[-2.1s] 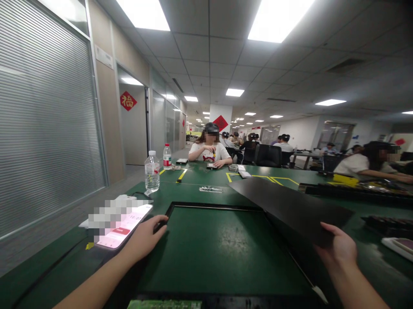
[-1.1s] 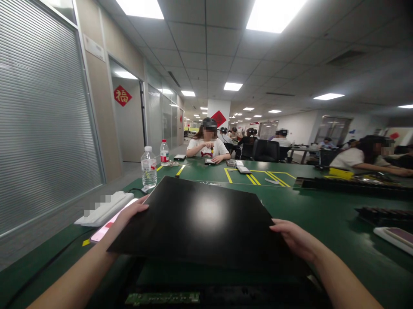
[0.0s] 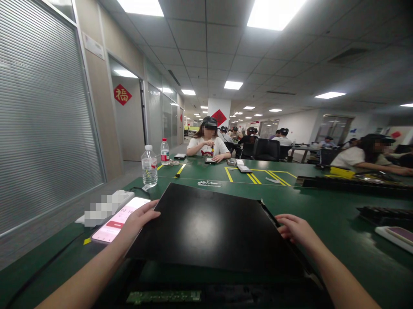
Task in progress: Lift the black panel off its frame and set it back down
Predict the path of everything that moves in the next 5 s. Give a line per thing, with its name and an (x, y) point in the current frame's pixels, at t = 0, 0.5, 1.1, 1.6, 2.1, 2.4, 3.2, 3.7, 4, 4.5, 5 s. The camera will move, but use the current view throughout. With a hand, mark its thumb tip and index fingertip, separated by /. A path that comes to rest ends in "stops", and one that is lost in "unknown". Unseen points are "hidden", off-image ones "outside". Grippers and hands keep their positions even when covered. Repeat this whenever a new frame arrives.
flat black panel: (214, 227) (216, 229) (218, 230) (218, 232) (219, 234) (218, 234) (219, 235) (218, 233) (218, 234) (217, 241) (217, 241)
left hand: (160, 211)/(162, 201) (162, 213)/(163, 203) (163, 215)/(165, 207) (165, 217)/(167, 209) (167, 219)/(168, 211) (167, 221)/(169, 213) (168, 219)/(168, 211) (166, 215)/(168, 208) (164, 215)/(166, 209) (166, 227)/(166, 220) (166, 230)/(164, 222)

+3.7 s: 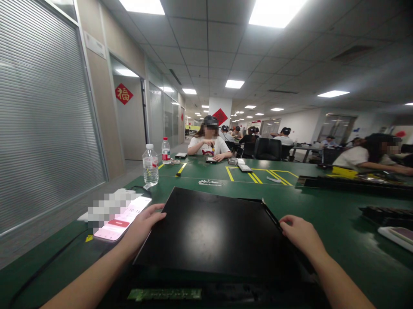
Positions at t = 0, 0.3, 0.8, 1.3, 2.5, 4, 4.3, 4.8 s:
flat black panel: (219, 231) (219, 232) (218, 239) (218, 239) (217, 238) (214, 239) stops
left hand: (167, 212)/(169, 206) (165, 212)/(168, 206) (167, 224)/(167, 217) (167, 227)/(165, 219) (165, 227)/(164, 220) (152, 268)/(165, 243) (140, 285)/(165, 247) (129, 283)/(167, 240)

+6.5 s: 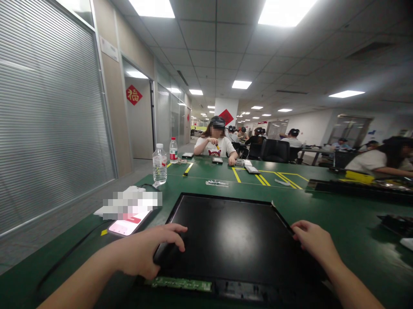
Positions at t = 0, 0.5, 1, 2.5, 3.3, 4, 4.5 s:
flat black panel: (231, 238) (230, 238) (232, 239) (225, 232) stops
left hand: (148, 272)/(181, 252) (169, 231)/(178, 218) (170, 224)/(170, 222) (173, 214)/(169, 203) (170, 223)/(178, 207) (181, 218)/(181, 207) (182, 215)/(184, 202)
right hand: (295, 228)/(291, 231) (296, 228)/(292, 231) (303, 227)/(300, 228) (296, 234)/(294, 235) stops

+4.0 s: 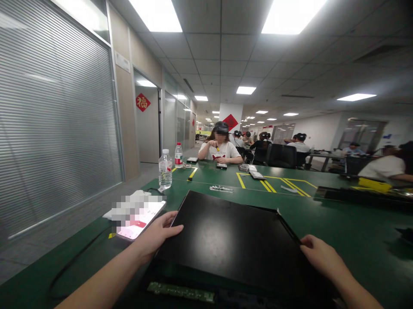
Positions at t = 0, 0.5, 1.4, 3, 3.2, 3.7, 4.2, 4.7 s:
flat black panel: (231, 239) (230, 238) (247, 224) hidden (340, 230) (340, 231) (344, 230) (338, 218)
left hand: (185, 225)/(186, 214) (187, 223)/(189, 210) (179, 211)/(182, 198) (193, 247)/(198, 236) (194, 247)/(199, 237) (195, 247)/(199, 237) (194, 243)/(198, 231) (194, 235)/(197, 222)
right hand: (302, 246)/(300, 246) (304, 245)/(301, 244) (318, 219)/(304, 211) unknown

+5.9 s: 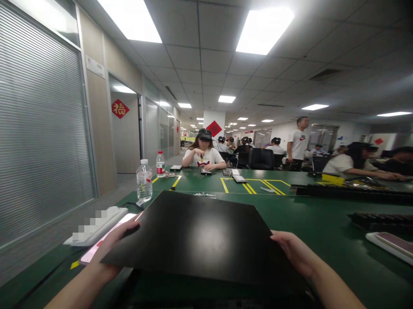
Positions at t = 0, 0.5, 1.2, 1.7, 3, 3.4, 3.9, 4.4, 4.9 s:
flat black panel: (199, 237) (199, 236) (206, 240) (208, 242) (210, 246) stops
left hand: (144, 221)/(146, 213) (146, 221)/(151, 210) (151, 225)/(156, 215) (155, 230)/(160, 218) (156, 235)/(160, 224) (156, 237)/(162, 225) (156, 239)/(159, 226) stops
right hand: (272, 240)/(261, 233) (273, 229)/(270, 228) (273, 229)/(271, 229) (273, 228)/(272, 230) (270, 236)/(269, 238) stops

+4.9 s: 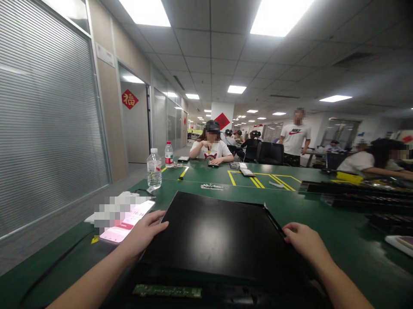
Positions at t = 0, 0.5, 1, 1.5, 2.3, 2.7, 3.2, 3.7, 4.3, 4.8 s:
left hand: (170, 221)/(172, 213) (170, 229)/(173, 224) (167, 233)/(166, 224) (167, 233)/(166, 227) (164, 230)/(164, 222) (161, 230)/(165, 226) (164, 220)/(167, 214) (168, 220)/(166, 210) (168, 221)/(164, 209) (169, 223)/(171, 217)

